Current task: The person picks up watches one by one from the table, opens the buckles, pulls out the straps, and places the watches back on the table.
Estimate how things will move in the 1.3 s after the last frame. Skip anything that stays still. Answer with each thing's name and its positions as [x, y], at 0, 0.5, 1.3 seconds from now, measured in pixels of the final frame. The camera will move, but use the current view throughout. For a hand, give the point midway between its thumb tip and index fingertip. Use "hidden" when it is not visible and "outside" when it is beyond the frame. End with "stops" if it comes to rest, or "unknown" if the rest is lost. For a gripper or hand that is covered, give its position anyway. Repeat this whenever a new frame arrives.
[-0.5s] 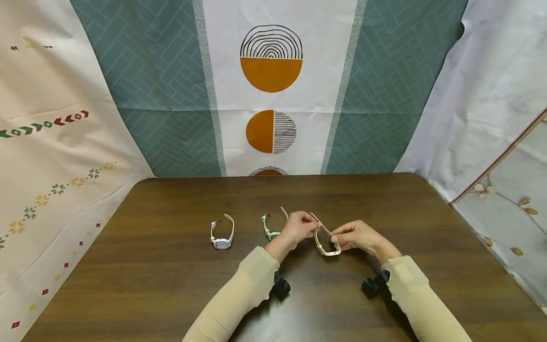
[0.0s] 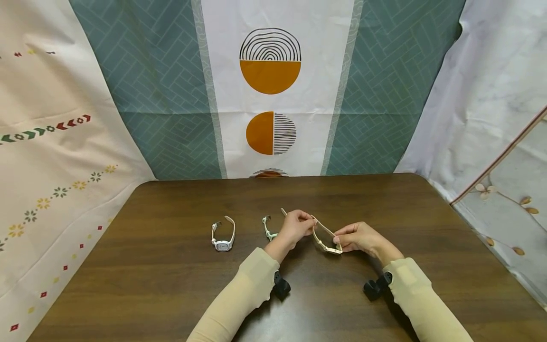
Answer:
right hand: [330, 240] [332, 238] [335, 228]

